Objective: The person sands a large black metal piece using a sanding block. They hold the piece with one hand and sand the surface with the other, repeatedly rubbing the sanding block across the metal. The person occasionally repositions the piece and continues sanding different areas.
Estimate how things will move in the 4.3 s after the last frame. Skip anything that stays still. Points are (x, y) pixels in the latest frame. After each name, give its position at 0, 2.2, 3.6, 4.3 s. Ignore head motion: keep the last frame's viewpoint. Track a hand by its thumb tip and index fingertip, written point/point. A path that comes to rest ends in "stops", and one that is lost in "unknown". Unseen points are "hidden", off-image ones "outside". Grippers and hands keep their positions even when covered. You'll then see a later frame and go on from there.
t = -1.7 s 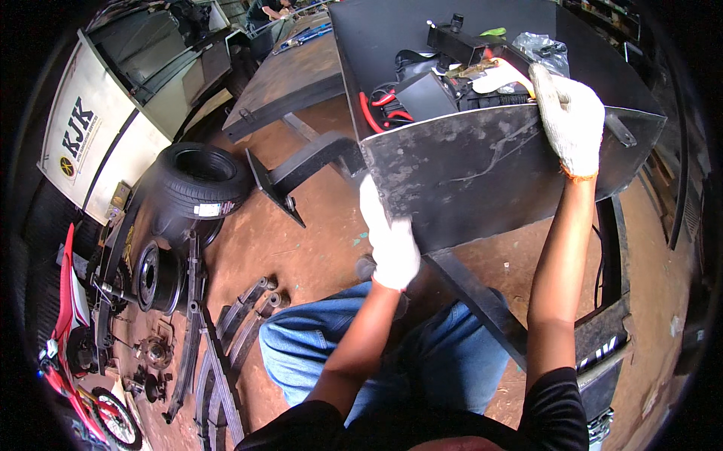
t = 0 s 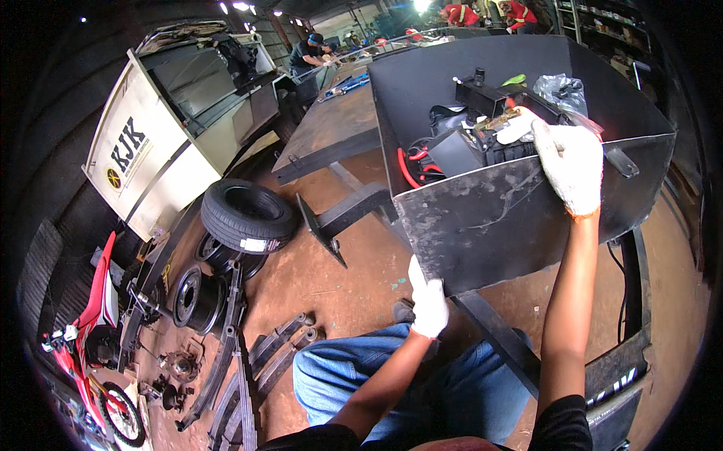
left hand: (433, 275)/(416, 251) (435, 248)/(404, 211) (408, 204)/(381, 161) (410, 200)/(382, 164)

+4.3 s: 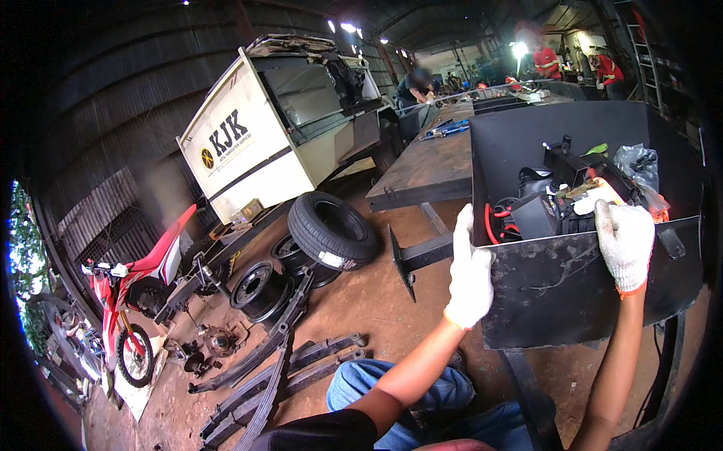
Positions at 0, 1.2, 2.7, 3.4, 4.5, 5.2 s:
gray sanding pad: hidden hidden (477, 253) (492, 286) hidden hidden
left hand: (483, 254)/(467, 217) (490, 308)/(479, 277) (490, 260)/(472, 218) (504, 293)/(483, 257) (500, 317)/(483, 279) (492, 307)/(480, 271)
right hand: (601, 203)/(607, 220) (602, 199)/(613, 216) (603, 200)/(611, 212) (615, 200)/(623, 222) (609, 197)/(614, 205) (609, 196)/(619, 221)

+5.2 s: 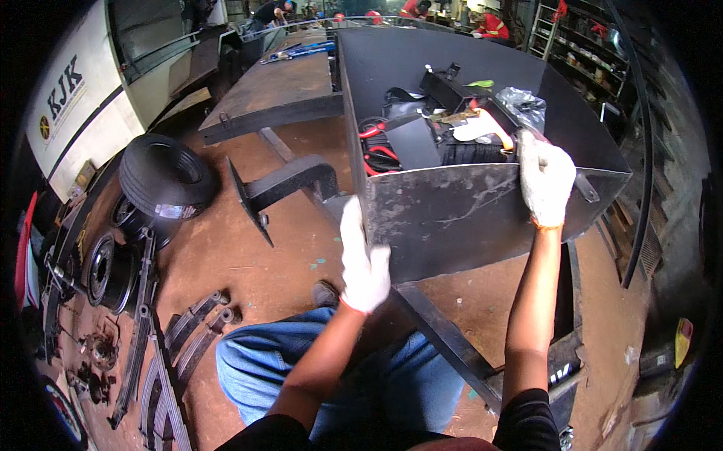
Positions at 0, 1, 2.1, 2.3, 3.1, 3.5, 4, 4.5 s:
gray sanding pad: hidden hidden hidden (367, 199) hidden hidden hidden (368, 174)
left hand: (377, 243)/(356, 201) (381, 250)/(357, 214) (379, 239)/(355, 199) (384, 208)/(355, 158) (377, 257)/(359, 225) (376, 236)/(351, 204) (379, 230)/(351, 192) (388, 185)/(360, 133)
right hand: (523, 132)/(527, 157) (523, 130)/(528, 157) (521, 132)/(521, 139) (523, 132)/(523, 137) (521, 129)/(522, 136) (518, 132)/(524, 129) (519, 132)/(520, 137) (523, 132)/(527, 148)

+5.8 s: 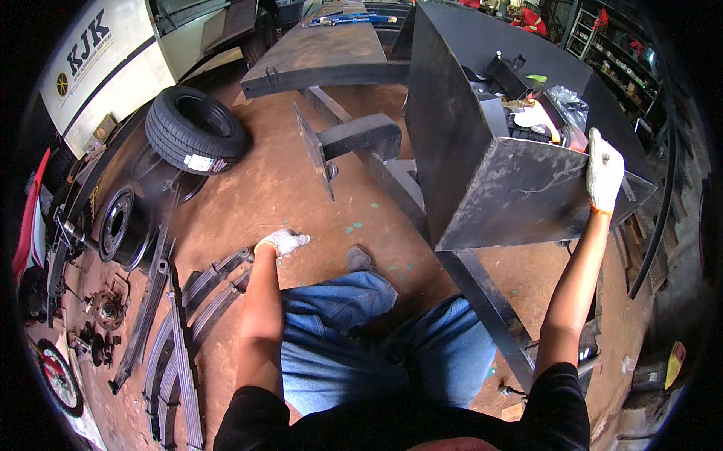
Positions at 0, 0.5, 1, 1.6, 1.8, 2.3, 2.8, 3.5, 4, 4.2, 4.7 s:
gray sanding pad: (295, 237) (298, 236) (276, 239) (267, 232) (267, 231) (269, 237) (271, 230) stops
left hand: (310, 239)/(296, 243) (305, 236)/(300, 242) (278, 222)/(275, 223) (269, 224)/(271, 222) (270, 229)/(272, 232) (271, 234)/(275, 231) (277, 234)/(272, 228) (278, 233)/(275, 229) (278, 238)/(267, 229) (279, 235)/(266, 230) (273, 232)/(267, 228)
right hand: (592, 131)/(592, 151) (604, 130)/(601, 127) (610, 138)/(609, 146) (592, 133)/(595, 152) (591, 132)/(595, 153) (588, 130)/(591, 149) stops

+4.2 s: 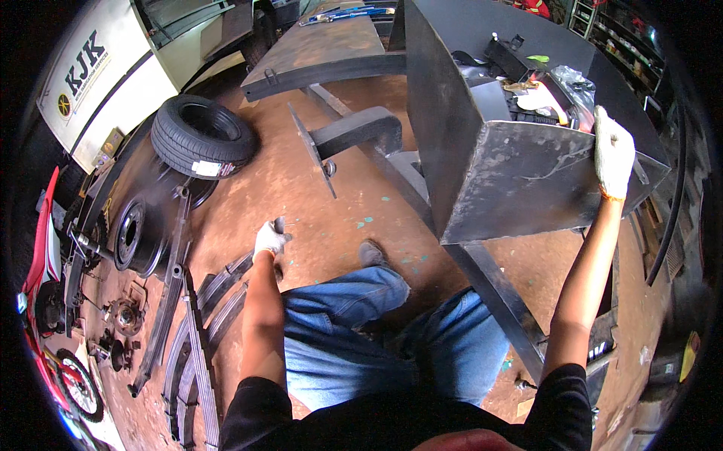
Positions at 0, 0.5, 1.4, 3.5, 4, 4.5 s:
gray sanding pad: (279, 227) (279, 229) (281, 225) (284, 220) (289, 216) (282, 207)
left hand: (289, 235)/(276, 230) (283, 231)/(278, 228) (291, 222)/(282, 227) (286, 218)/(277, 220) (289, 211)/(289, 208) (276, 202)/(276, 204)

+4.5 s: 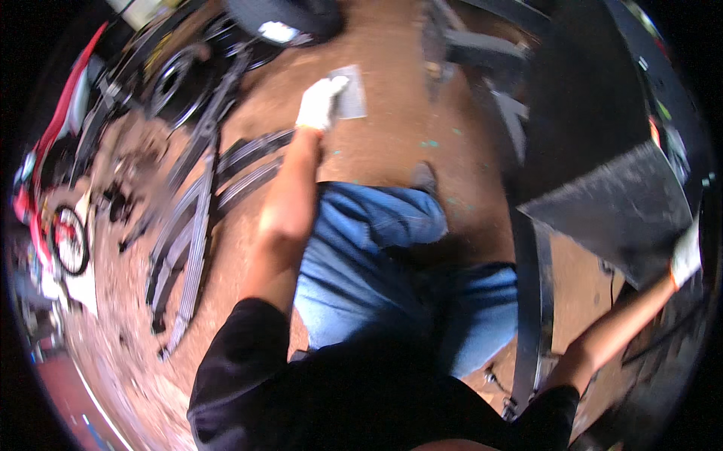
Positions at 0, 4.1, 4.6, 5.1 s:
left hand: (346, 85)/(343, 88) (521, 170)/(536, 151) (516, 172)/(524, 163) (518, 172)/(521, 166)

